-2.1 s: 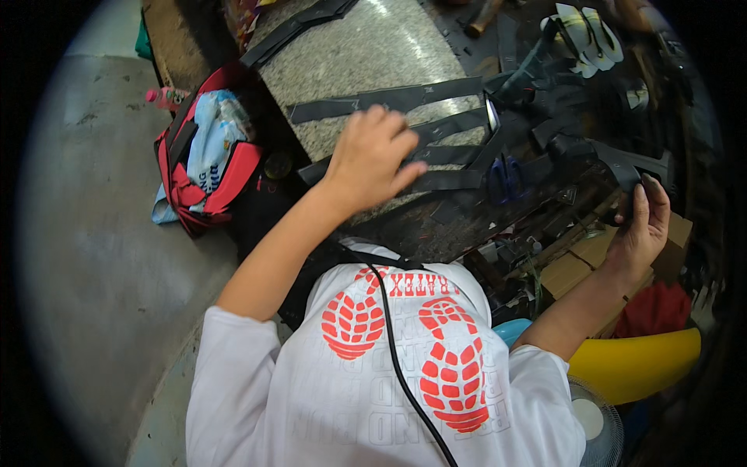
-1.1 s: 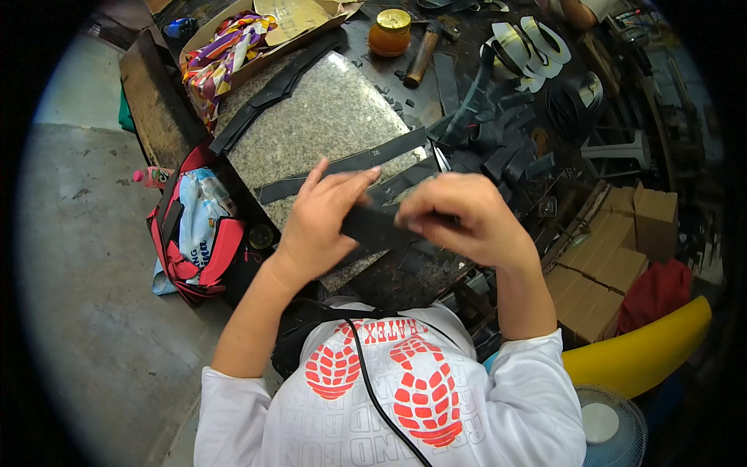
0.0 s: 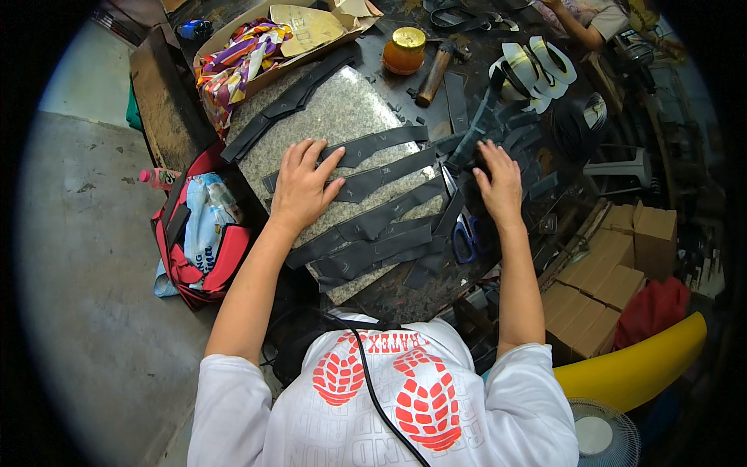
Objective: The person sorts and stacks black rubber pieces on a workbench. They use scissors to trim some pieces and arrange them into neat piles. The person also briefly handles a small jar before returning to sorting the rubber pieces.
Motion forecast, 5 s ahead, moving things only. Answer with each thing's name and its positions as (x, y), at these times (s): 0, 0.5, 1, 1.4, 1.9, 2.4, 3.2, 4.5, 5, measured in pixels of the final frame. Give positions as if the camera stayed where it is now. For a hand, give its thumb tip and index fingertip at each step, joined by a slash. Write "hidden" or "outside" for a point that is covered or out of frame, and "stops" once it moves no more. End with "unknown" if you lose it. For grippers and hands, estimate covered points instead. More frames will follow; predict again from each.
black rubber strip: hidden hidden hidden hidden hidden hidden (470, 146) (329, 176) (329, 177)
left hand: (341, 179)/(342, 150) (341, 180)/(341, 148) (333, 172)/(327, 139) (333, 173)/(326, 142) (334, 172)/(327, 144) (334, 174)/(330, 150) (325, 204)/(327, 187) (315, 187)/(311, 165) (371, 235)/(359, 217)
right hand: (478, 171)/(482, 144) (534, 153)/(554, 136) (553, 143)/(572, 134) (547, 129)/(568, 118) (468, 154)/(476, 127) (413, 186)/(410, 153) (488, 153)/(482, 130) (424, 156)/(424, 152) (400, 185)/(384, 173)

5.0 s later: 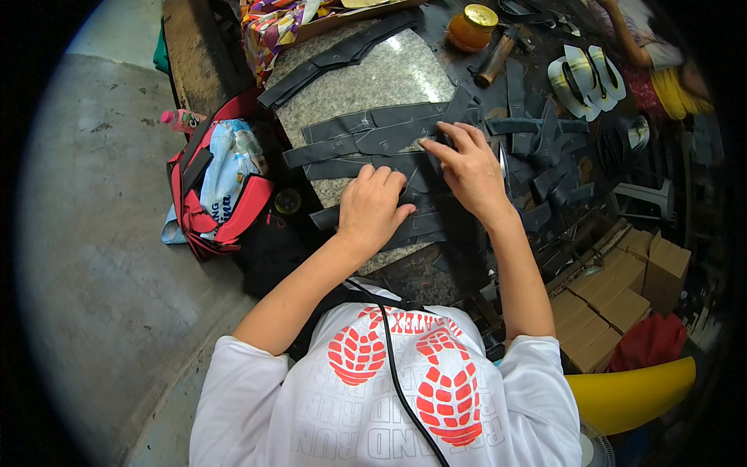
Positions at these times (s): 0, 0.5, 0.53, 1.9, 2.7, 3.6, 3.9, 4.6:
black rubber strip: (385, 140) (385, 140) (385, 140) (385, 140) (387, 156) (392, 138) (394, 146) (405, 145)
black rubber strip: (425, 173) (418, 158) (417, 158) (401, 109) stops
left hand: (408, 207)/(400, 186) (379, 165)/(377, 156) (379, 163)/(377, 153) (308, 113)/(303, 96) (332, 146)/(329, 129) (339, 137)/(334, 129) (336, 139)/(333, 128) (338, 159)/(339, 144)
right hand: (447, 162)/(434, 145) (459, 165)/(465, 153) (458, 163)/(464, 152) (475, 92)/(469, 84) (453, 133)/(450, 114) (455, 124)/(463, 125) (461, 130)/(478, 131) (504, 113)/(508, 105)

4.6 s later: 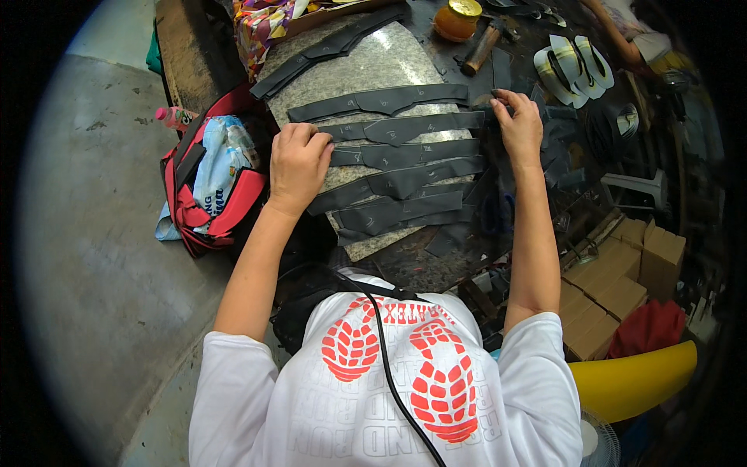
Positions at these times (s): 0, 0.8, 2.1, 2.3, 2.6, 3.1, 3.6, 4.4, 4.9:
black rubber strip: hidden hidden hidden hidden hidden (538, 121) (535, 116) (557, 122) (439, 148)
left hand: (328, 148)/(329, 133) (368, 184)/(368, 143) (347, 193)/(346, 163) (346, 193)/(344, 161) (354, 174)/(351, 142) (352, 138)/(355, 103) unknown
right hand: (491, 100)/(495, 92) (395, 185)/(396, 144) (427, 199)/(432, 160) (427, 201)/(432, 163) (430, 183)/(436, 150) (445, 167)/(449, 140) (524, 128)/(537, 122) (624, 149)/(616, 125) (495, 114)/(493, 122)

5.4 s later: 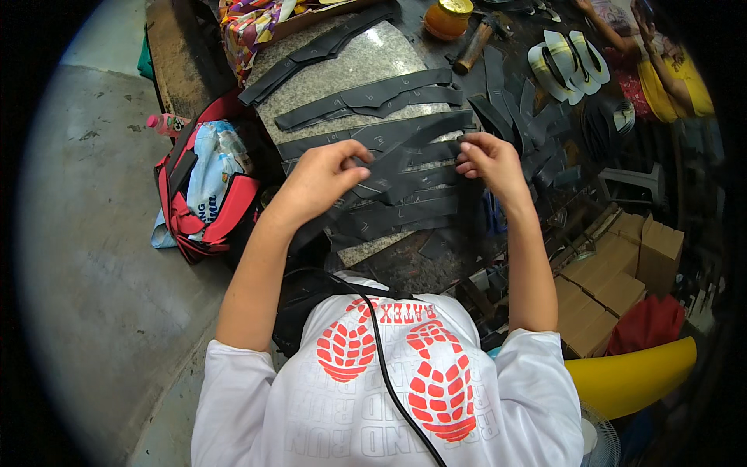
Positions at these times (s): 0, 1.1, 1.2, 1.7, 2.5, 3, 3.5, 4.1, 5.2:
black rubber strip: (391, 158) (382, 177) (381, 177) (380, 176) (367, 186) stops
black rubber strip: hidden (499, 126) (499, 126) (498, 104) (440, 181) (416, 186) (403, 178) (394, 156) (342, 75)
left hand: (364, 174)/(364, 160) (339, 174)/(352, 154) (344, 181)/(353, 158) (352, 193)/(357, 168) (412, 216)/(412, 182) (363, 190)/(365, 166) (382, 195)/(374, 162) (364, 174)/(369, 145) (303, 99)/(306, 91)
right hand: (462, 142)/(458, 142) (520, 121)/(520, 112) (519, 110)/(519, 101) (499, 101)/(515, 104) (463, 159)/(472, 148) (458, 165)/(462, 154) (437, 197)/(438, 188) (443, 162)/(449, 142) (386, 73)/(380, 57)

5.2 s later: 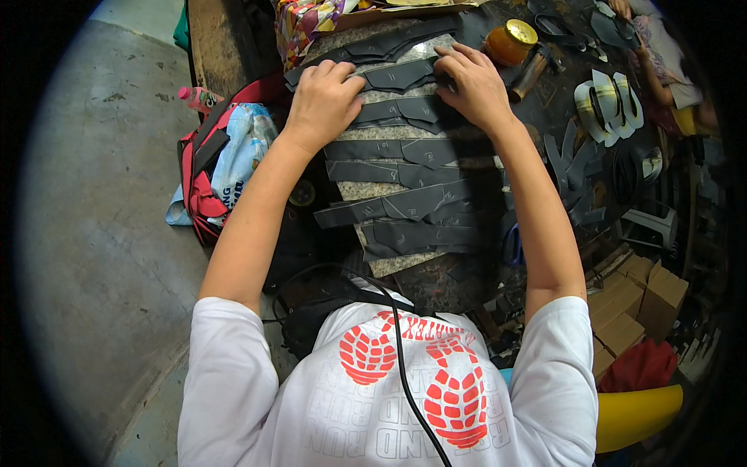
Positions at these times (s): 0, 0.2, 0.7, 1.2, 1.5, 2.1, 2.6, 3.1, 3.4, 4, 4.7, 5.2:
black rubber strip: (420, 109) (420, 109) (428, 104) (428, 103) (427, 104) (427, 104) (439, 107) (435, 124) (428, 124) (426, 124) stops
black rubber strip: (412, 202) (412, 202) (412, 202) (420, 201) (422, 202) (422, 207) (419, 217) stops
left hand: (354, 94)/(358, 87) (362, 82)/(366, 70) (370, 115)/(377, 100) (361, 128)/(367, 112) (388, 216)/(389, 188) (389, 202)/(391, 176) (419, 137)/(428, 104) (412, 145)/(418, 111) (399, 177)/(401, 135) (396, 180)/(396, 138) (398, 153)/(400, 112) (398, 157)/(401, 117)
right hand: (441, 82)/(438, 66) (441, 65)/(437, 50) (487, 117)/(487, 106) (498, 181)/(498, 168) (488, 201)/(487, 183) (471, 197)/(484, 166) (460, 125)/(462, 91) (465, 136)/(471, 105) (464, 206)/(470, 171) unknown

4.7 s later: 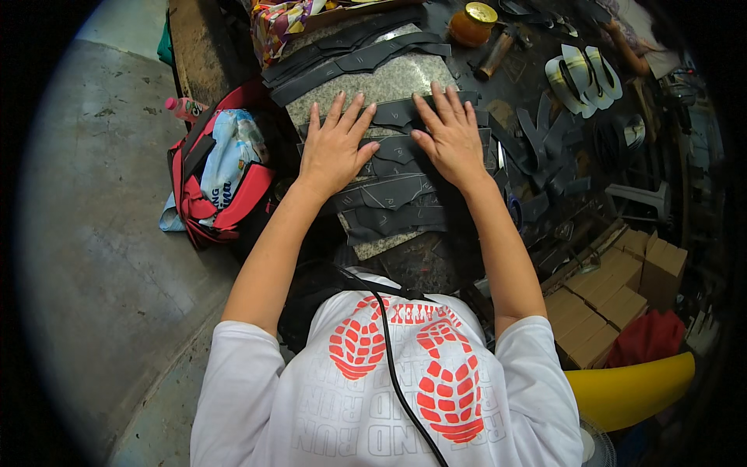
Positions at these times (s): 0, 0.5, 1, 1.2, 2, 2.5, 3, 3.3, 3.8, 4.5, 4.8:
black rubber strip: (413, 186) (413, 186) (413, 186) (413, 186) (413, 186) (413, 186) (413, 186) (413, 186) (413, 186) (407, 190) (409, 202)
black rubber strip: (397, 113) (395, 118) (395, 120) (395, 128) stops
black rubber strip: (392, 193) (392, 193) (392, 193) (392, 193) (392, 193) (392, 193) (399, 199) (408, 180) (389, 97) stops
left hand: (375, 144)/(373, 105) (375, 148)/(374, 109) (354, 137)/(360, 113) (352, 141)/(358, 114) (379, 177)/(376, 131) (370, 200)/(365, 161) (373, 213)/(374, 188) (362, 187)/(361, 162) (338, 105)/(331, 85) (373, 193)/(373, 180) (375, 207)/(373, 193)
right hand: (413, 134)/(415, 98) (409, 140)/(413, 103) (420, 121)/(423, 99) (428, 126)/(431, 106) (434, 157)/(440, 115) (455, 180)/(457, 158) (445, 196)/(447, 180) (459, 161)/(459, 153) (451, 89)/(454, 79) (452, 192)/(458, 178) (459, 195)/(464, 183)

